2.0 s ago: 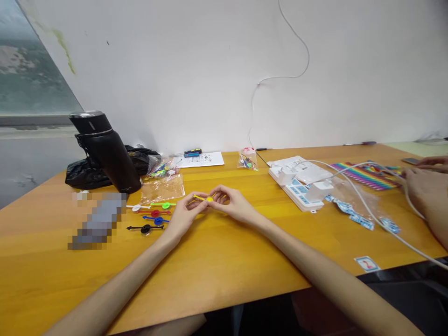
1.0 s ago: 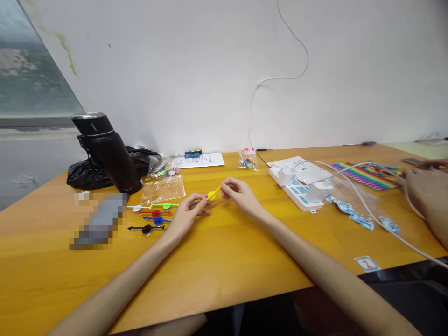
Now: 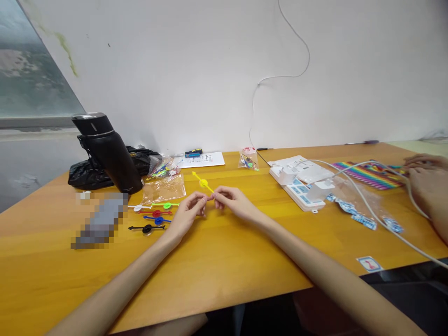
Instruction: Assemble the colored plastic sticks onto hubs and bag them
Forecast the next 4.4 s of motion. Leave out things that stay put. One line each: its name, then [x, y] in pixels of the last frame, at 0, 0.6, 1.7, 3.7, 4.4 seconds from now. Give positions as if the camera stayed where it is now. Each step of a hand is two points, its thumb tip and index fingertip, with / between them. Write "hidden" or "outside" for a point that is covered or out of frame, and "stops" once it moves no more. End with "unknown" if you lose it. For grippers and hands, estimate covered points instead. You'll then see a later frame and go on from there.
yellow plastic arrow with hub: [204, 183] [211, 173] [125, 220] [135, 220] [135, 220]
left hand: [210, 199]/[210, 203] [215, 206]/[216, 213] [216, 233]/[219, 219] [223, 229]/[225, 234] [224, 229]/[225, 234]
right hand: [213, 194]/[212, 201] [218, 186]/[215, 192] [134, 223]/[133, 230] unknown

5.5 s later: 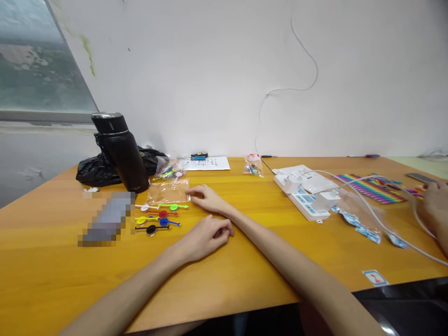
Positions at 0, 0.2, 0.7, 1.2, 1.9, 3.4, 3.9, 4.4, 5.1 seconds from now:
green plastic arrow with hub: [174, 207] [174, 207] [174, 207] [174, 207] [174, 207] [174, 206] [211, 191] [236, 178] [177, 222]
clear plastic bag: [169, 191] [187, 186] [223, 185] [221, 207] [223, 222] [227, 228] [221, 218] [209, 203] [212, 215]
left hand: [228, 234]/[233, 238] [228, 233]/[233, 237] [224, 215]/[221, 189] [230, 226]/[220, 186] [225, 238]/[232, 203] [236, 250]/[243, 215] [229, 231]/[229, 198] [218, 207]/[209, 184] [222, 224]/[217, 197]
right hand: [194, 198]/[187, 192] [210, 191]/[202, 187] [236, 196]/[230, 186] [241, 217]/[233, 210] [232, 228]/[217, 233] [187, 206]/[188, 203] [220, 192]/[219, 192] [249, 178]/[244, 178] [235, 183]/[227, 184]

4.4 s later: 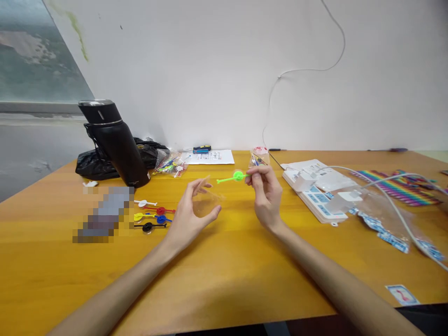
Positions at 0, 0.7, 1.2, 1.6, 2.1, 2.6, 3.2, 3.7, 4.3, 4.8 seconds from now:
green plastic arrow with hub: [238, 175] [171, 223] [177, 220] [188, 217] [202, 214] [205, 207] [205, 217] hidden hidden [208, 218]
white plastic arrow with hub: [142, 203] [142, 203] [142, 203] [140, 203] [223, 145] [218, 173] [206, 210] hidden hidden hidden
red plastic arrow with hub: [161, 211] [161, 211] [161, 211] [161, 211] [161, 211] [161, 211] [161, 211] [161, 211] [167, 211] [191, 168]
clear plastic bag: [206, 203] [212, 215] [215, 228] [212, 218] [208, 206] [204, 205] [211, 207] [213, 219] [216, 232] [212, 209]
left hand: [219, 206]/[209, 181] [223, 224]/[218, 194] [227, 243]/[227, 208] unknown
right hand: [255, 174]/[248, 175] [238, 180]/[229, 180] [179, 201]/[180, 200] [160, 199]/[161, 202] [232, 130]/[232, 134] [225, 163]/[224, 164] [206, 172]/[198, 179] [175, 219]/[172, 226] [181, 215]/[181, 214] [198, 159]/[195, 163]

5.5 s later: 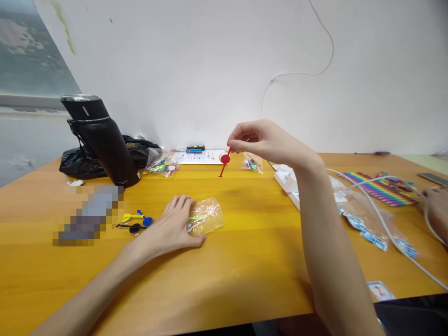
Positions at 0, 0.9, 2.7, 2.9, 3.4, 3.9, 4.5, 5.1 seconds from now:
green plastic arrow with hub: [194, 219] [199, 209] [199, 228] [193, 222] [191, 217] stops
white plastic arrow with hub: [190, 227] [203, 213] hidden [199, 216] [197, 211] stops
red plastic arrow with hub: [225, 159] [224, 158] [205, 226] [202, 221] [203, 211] [203, 213] [200, 217] [199, 217]
blue plastic arrow with hub: [148, 221] [148, 221] [156, 196] [169, 166] [227, 161] [209, 185] [209, 182] [200, 194]
clear plastic bag: [205, 217] [200, 199] [203, 226] [207, 206] [203, 198] [201, 203] stops
left hand: [201, 237]/[198, 210] [209, 213]/[205, 198] [212, 224]/[210, 209] [210, 218]/[206, 195] [207, 208]/[200, 187] [207, 208]/[200, 186] [210, 216]/[205, 184] [209, 214]/[203, 182]
right hand: [231, 145]/[232, 151] [234, 143]/[235, 150] [169, 195]/[166, 200] [193, 160]/[182, 167] [243, 145]/[239, 150] [223, 169]/[217, 173] [220, 164]/[213, 168] [212, 175]/[205, 180]

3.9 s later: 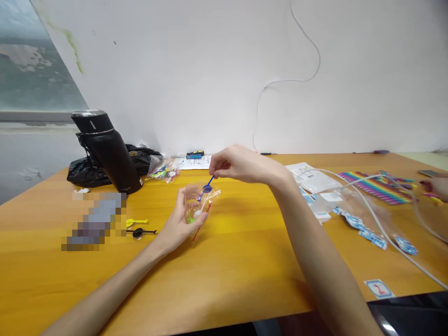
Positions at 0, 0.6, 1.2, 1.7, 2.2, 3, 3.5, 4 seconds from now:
green plastic arrow with hub: [190, 219] [192, 223] [190, 222] [188, 220] [187, 214] [199, 215] stops
red plastic arrow with hub: [203, 217] [200, 220] [199, 220] [197, 217] [195, 213] hidden hidden [204, 206]
blue plastic arrow with hub: [207, 189] [208, 186] [199, 198] [195, 213] [192, 209] hidden hidden [199, 203]
black plastic arrow with hub: [138, 232] [138, 232] [138, 232] [138, 232] [138, 232] [138, 232] [139, 232] [154, 191]
clear plastic bag: [200, 206] [202, 208] [200, 209] [194, 208] [191, 201] [198, 211] [199, 209] [199, 207]
right hand: [219, 173]/[214, 177] [217, 169]/[210, 172] [209, 179]/[203, 184] [199, 192]/[194, 199] [196, 191]/[184, 188] [166, 184]/[158, 186] [150, 232]/[136, 228] [166, 177]/[152, 184]

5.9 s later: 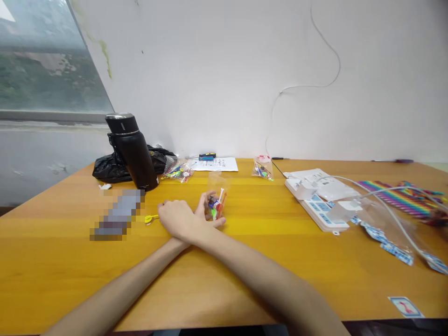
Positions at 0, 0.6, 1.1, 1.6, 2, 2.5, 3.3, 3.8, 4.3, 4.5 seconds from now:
yellow plastic arrow with hub: [148, 219] [193, 154] [236, 162] [215, 191] [210, 195] [212, 196] [211, 202] [217, 199] stops
green plastic arrow with hub: [214, 213] [214, 214] [213, 213] [215, 214] hidden hidden hidden [208, 219] [227, 217] [220, 217]
white plastic arrow with hub: [218, 204] [218, 203] [219, 204] [220, 204] [219, 205] [220, 209] [221, 214] [225, 217] [225, 207] [222, 199]
red plastic arrow with hub: [220, 207] [220, 208] [220, 209] [221, 209] [217, 212] [214, 210] [214, 217] [217, 217] [216, 211] [208, 206]
clear plastic bag: [216, 197] [216, 198] [216, 197] [217, 198] [214, 202] [213, 207] [215, 211] [218, 208] [219, 201] [215, 198]
left hand: [223, 222]/[215, 194] [225, 219]/[217, 194] [225, 219]/[218, 194] [227, 219]/[219, 192] [226, 216]/[222, 194] [221, 210]/[221, 198] [216, 208]/[222, 195] [211, 197]/[223, 193] [226, 212]/[224, 196] [221, 205]/[219, 196]
right hand: [176, 219]/[178, 212] [211, 149]/[207, 156] [241, 151]/[238, 154] [222, 169]/[214, 171] [216, 167]/[215, 177] [203, 179]/[206, 192] [207, 177]/[205, 190] [228, 191]/[223, 186] [224, 169]/[218, 169] [231, 149]/[223, 148]

